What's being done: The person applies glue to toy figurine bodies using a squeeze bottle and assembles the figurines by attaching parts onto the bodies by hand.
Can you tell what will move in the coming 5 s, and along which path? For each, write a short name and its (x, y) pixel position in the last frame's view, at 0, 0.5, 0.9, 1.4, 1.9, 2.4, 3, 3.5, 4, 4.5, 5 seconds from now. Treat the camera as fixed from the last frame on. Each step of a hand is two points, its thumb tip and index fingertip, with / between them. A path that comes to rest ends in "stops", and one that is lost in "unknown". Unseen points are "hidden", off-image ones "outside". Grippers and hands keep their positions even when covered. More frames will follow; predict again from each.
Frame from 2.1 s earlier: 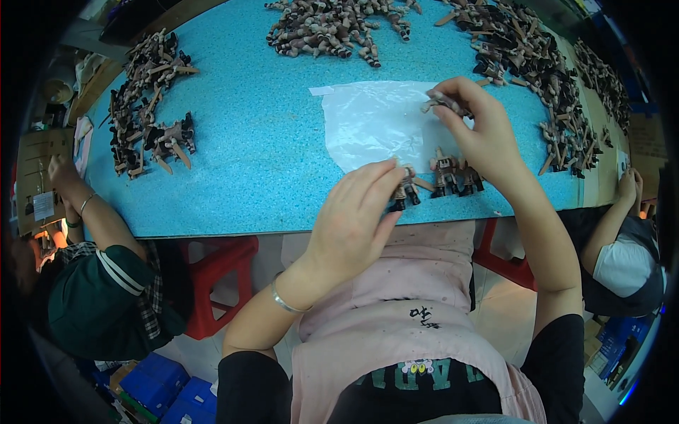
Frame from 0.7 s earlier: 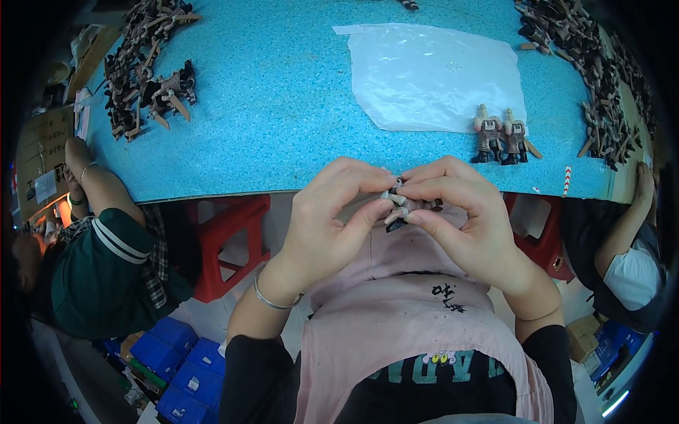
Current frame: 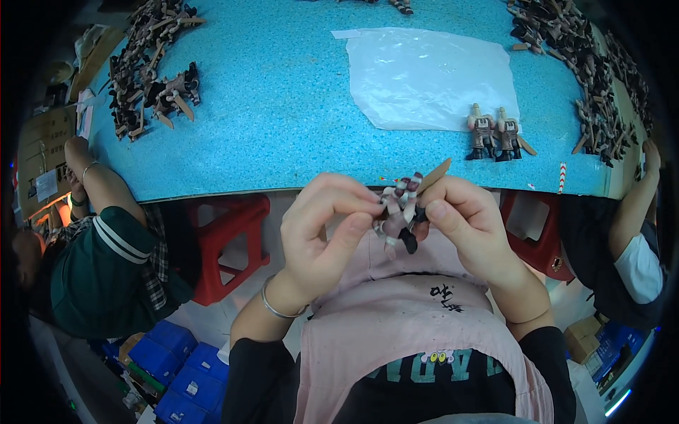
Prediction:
brown figurine body with sword: (414, 212) (414, 225) (402, 212) (404, 206) (289, 146) (148, 88) hidden hidden hidden hidden hidden
small grey-brown animal-shaped toy part: (394, 219) (397, 228) (402, 231) (404, 223) (295, 163) hidden hidden hidden hidden hidden hidden
brown figurine body with sword: (481, 131) (481, 131) (481, 131) (481, 131) (481, 131) (481, 131) (464, 140) (448, 147) (410, 185) stops
small grey-brown animal-shaped toy part: hidden hidden hidden hidden hidden hidden (473, 67) (499, 106) (427, 198) (421, 198) (422, 192)
left hand: (376, 228)/(370, 202) (403, 236)/(396, 207) (404, 261)/(412, 209) (413, 254)/(415, 207) (317, 180)/(298, 147) (175, 80)/(155, 63) (476, 180)/(495, 120) (430, 177)/(444, 124) (404, 218)/(403, 158) (401, 208)/(398, 166) (396, 190)/(395, 172)
right hand: (430, 208)/(417, 217) (408, 243)/(420, 228) (413, 240)/(422, 187) (412, 228)/(407, 187) (431, 16)/(426, 3) (423, 7)/outside (467, 70)/(458, 54) (506, 96)/(479, 92) (433, 210)/(420, 185) (427, 212)/(416, 185) (424, 207)/(420, 180)

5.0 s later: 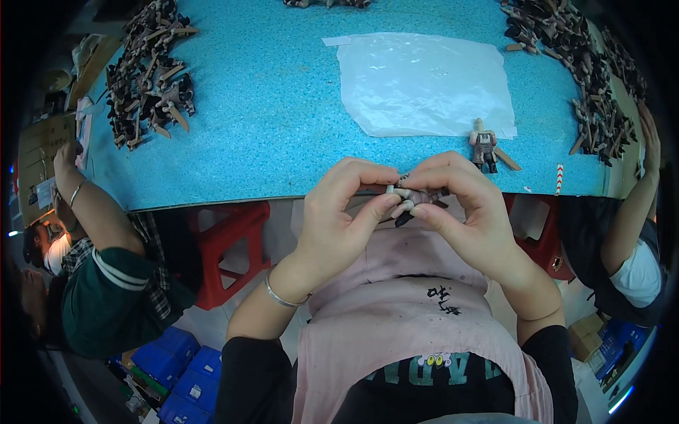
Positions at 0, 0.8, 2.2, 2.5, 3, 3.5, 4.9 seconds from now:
brown figurine body with sword: (403, 198) (413, 236) (402, 217) (392, 204) (190, 139) (138, 98) hidden
small grey-brown animal-shaped toy part: (416, 198) (396, 239) (410, 227) (399, 216) (230, 137) hidden hidden
brown figurine body with sword: (484, 145) (484, 145) (484, 145) (484, 145) (484, 145) (484, 145) (493, 161)
small grey-brown animal-shaped toy part: hidden hidden hidden hidden hidden outside (523, 113)
left hand: (391, 197)/(389, 179) (398, 225)/(397, 214) (415, 257)/(415, 211) (404, 239)/(400, 198) (241, 143)/(223, 124) (162, 86)/(153, 83) (476, 177)/(491, 141)
right hand: (418, 214)/(413, 186) (424, 228)/(424, 233) (416, 234)/(408, 192) (426, 210)/(415, 168) outside (473, 4)/outside (534, 99)/(507, 88)

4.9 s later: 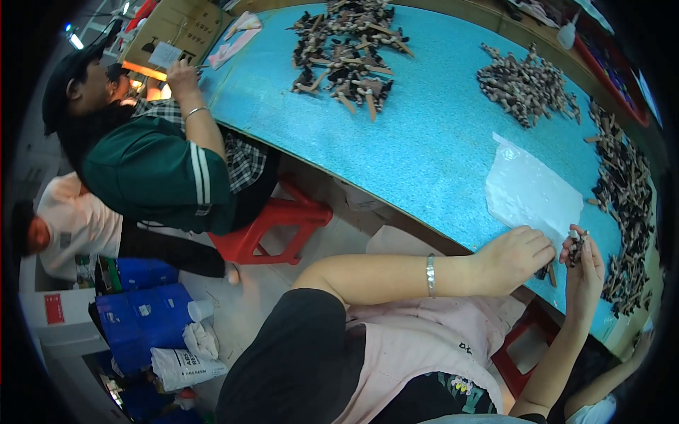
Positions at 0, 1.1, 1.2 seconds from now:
brown figurine body with sword: (545, 267) (503, 267) (503, 268)
small grey-brown animal-shaped toy part: (576, 247) (502, 277) (502, 278)
left hand: (528, 275)/(550, 255) (487, 275)/(498, 255) (487, 273)/(498, 256)
right hand: (587, 240)/(574, 226) (499, 289)/(503, 271) (499, 289)/(503, 272)

